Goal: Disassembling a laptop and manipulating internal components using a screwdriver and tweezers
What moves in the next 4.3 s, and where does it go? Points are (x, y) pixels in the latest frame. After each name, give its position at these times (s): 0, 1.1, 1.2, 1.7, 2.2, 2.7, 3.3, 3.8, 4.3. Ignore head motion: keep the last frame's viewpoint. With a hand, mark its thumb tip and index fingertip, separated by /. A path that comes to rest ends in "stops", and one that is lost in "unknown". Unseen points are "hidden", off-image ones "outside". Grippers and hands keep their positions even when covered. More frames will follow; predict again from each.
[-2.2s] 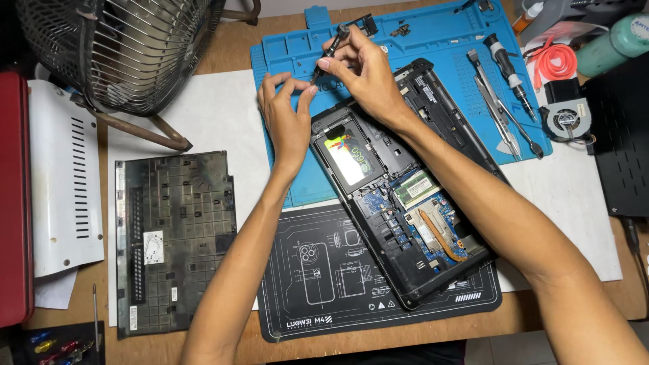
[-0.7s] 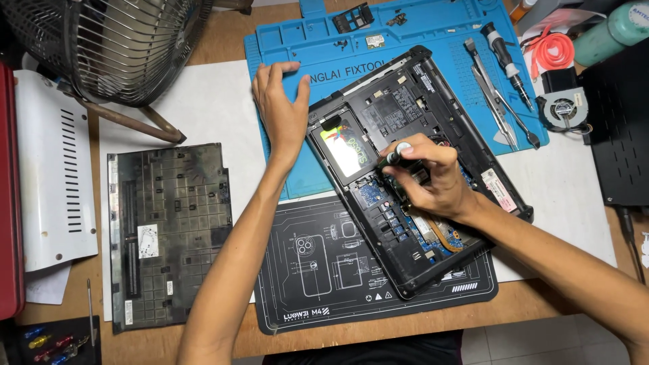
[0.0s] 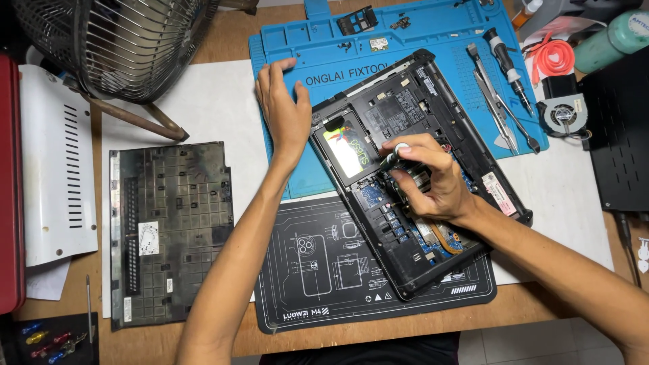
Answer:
right hand: (398, 170)/(406, 153) (414, 166)/(418, 151) (414, 165)/(417, 151) (390, 176)/(414, 157) (402, 170)/(413, 150) (397, 171)/(415, 154) (387, 174)/(415, 155) (401, 169)/(412, 151) (397, 173)/(414, 158)

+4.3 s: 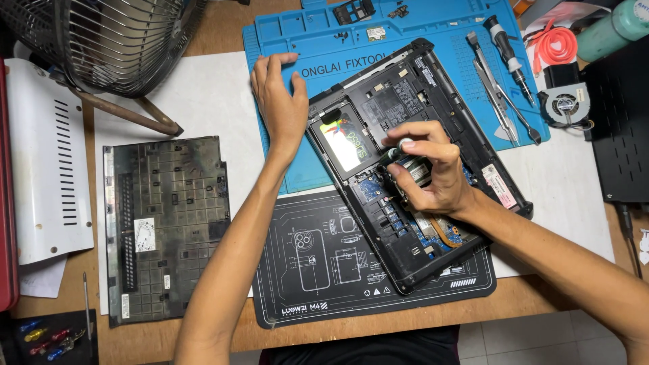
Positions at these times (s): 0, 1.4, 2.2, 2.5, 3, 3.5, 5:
black precision screwdriver: (393, 154) (391, 152) (325, 6) outside (328, 1) (331, 2) (376, 67)
left hand: (294, 76)/(296, 60) (294, 76)/(293, 58) (292, 49)/(287, 47) (283, 44)/(291, 44) (282, 46)/(289, 40) (285, 39)/(289, 46) (334, 99)/(323, 93)
right hand: (395, 166)/(411, 150) (387, 166)/(407, 135) (319, 13)/(319, 1) outside (323, 2)/outside (324, 1)/outside (372, 73)/(380, 52)

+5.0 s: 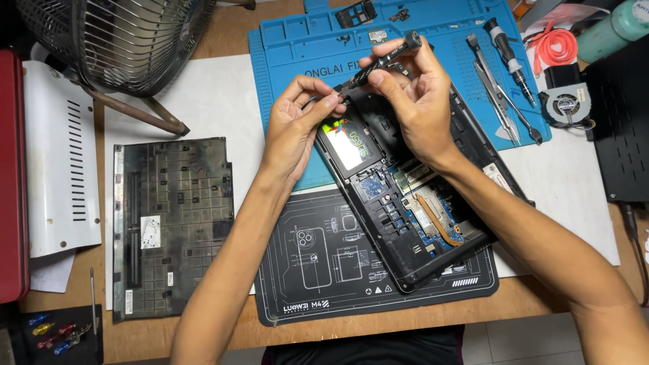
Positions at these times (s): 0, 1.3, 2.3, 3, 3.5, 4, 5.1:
black precision screwdriver: (377, 66) (368, 160) (365, 165) stops
left hand: (337, 99)/(326, 92) (350, 167)/(358, 159) (366, 189)/(365, 174) (357, 172)/(353, 165) (362, 189)/(367, 183) (361, 188)/(365, 169) (366, 184)/(369, 175)
right hand: (373, 72)/(381, 52) (369, 179)/(376, 162) (358, 181)/(365, 155) (374, 175)/(371, 161) (375, 175)/(373, 165) (373, 176)/(368, 162) (366, 179)/(356, 155)

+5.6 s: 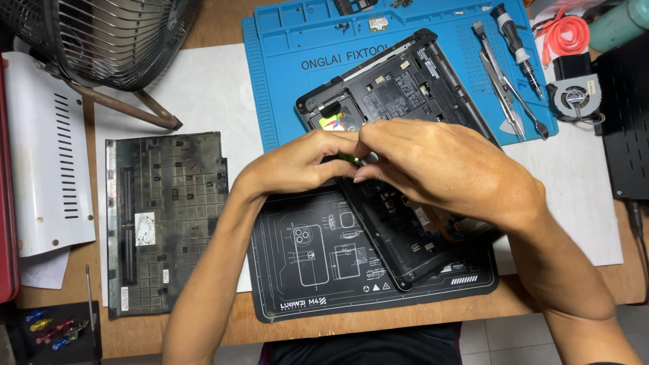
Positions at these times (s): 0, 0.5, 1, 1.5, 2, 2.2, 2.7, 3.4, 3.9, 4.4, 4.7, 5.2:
black precision screwdriver: (366, 161) (365, 164) (368, 161) (363, 171) (368, 158) (368, 158) (431, 93) (471, 79) (542, 173) (524, 156) (520, 152) (517, 149)
left hand: (360, 171)/(367, 177) (361, 176)/(359, 180) (368, 174)/(372, 161) (365, 163)/(372, 166) (370, 173)/(355, 166) (366, 170)/(345, 166) (372, 135)/(380, 111) (334, 101)/(339, 95) (335, 109)/(334, 93) (331, 172)/(320, 149) (350, 211)/(338, 180) (347, 196)/(330, 170)
right hand: (363, 176)/(381, 161) (360, 181)/(368, 165) (364, 174)/(371, 155) (357, 192)/(360, 165) (364, 170)/(371, 157) (359, 177)/(370, 157) (418, 84)/(411, 95) (467, 79)/(460, 93) (511, 172)/(511, 170) (491, 154)/(498, 141) (489, 149)/(497, 145) (500, 150)/(497, 147)

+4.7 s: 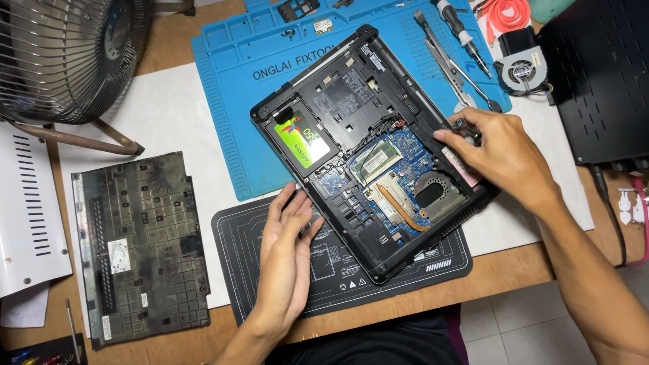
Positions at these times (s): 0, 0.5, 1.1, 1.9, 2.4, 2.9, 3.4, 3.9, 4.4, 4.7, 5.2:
black precision screwdriver: (469, 132) (468, 129) (460, 145) (481, 146) (383, 231) (349, 232) (340, 222) (347, 229) (431, 74) (406, 68) (404, 68)
black laptop with exposed internals: (374, 152) (371, 154) (359, 153) (353, 117) (315, 141) (311, 135) stops
thin black antenna wires: (360, 145) (360, 145) (360, 145) (360, 145) (360, 145) (360, 145) (360, 145) (360, 145) (360, 145) (316, 136) (333, 138)
left hand: (304, 213)/(294, 183) (300, 198)/(289, 174) (289, 161)/(277, 164) (275, 96)/(271, 92) (308, 56)/(299, 70) (333, 59)/(311, 70) (332, 61)/(323, 64) (328, 63)/(321, 61) (205, 119)/(236, 129) (328, 146)/(314, 142) (345, 160)/(335, 151)
right hand: (438, 133)/(448, 128) (451, 132)/(450, 130) (453, 146)/(442, 144) (446, 147)/(444, 122) (354, 234)/(341, 236) (319, 234)/(300, 222) (313, 227)/(292, 221) (321, 231)/(305, 240) (426, 79)/(425, 35) (406, 74)/(401, 56) (407, 68)/(404, 51)

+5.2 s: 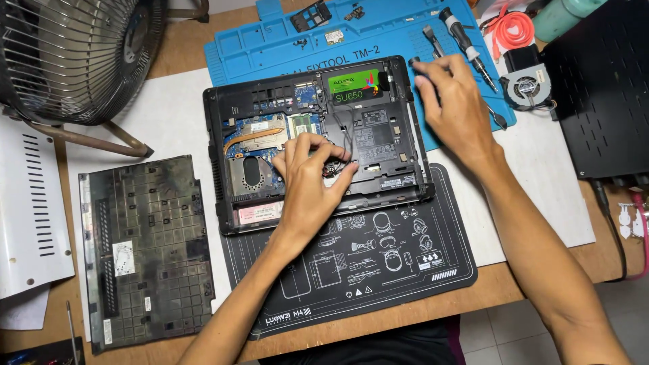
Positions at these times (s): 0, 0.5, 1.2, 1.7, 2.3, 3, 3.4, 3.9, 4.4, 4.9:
flat black pry tool: hidden hidden (418, 72) (368, 118) (356, 130) (355, 131) (356, 133) (360, 130) (354, 144) (351, 156)
thin black antenna wires: (344, 145) (342, 188) (342, 191) (342, 194) (353, 209) stops
left hand: (357, 167)/(348, 158) (347, 207)/(350, 193) (348, 205)/(349, 189) (345, 189)/(343, 177) (340, 195)/(342, 185) stops
right hand: (420, 79)/(416, 63) (445, 74)/(454, 60) (390, 87)/(400, 79) (344, 142)/(344, 132) (333, 146)/(332, 138) (331, 152)/(331, 148) (329, 151)/(329, 148) (333, 150)/(333, 146) (330, 159)/(329, 158) (326, 164)/(329, 165)

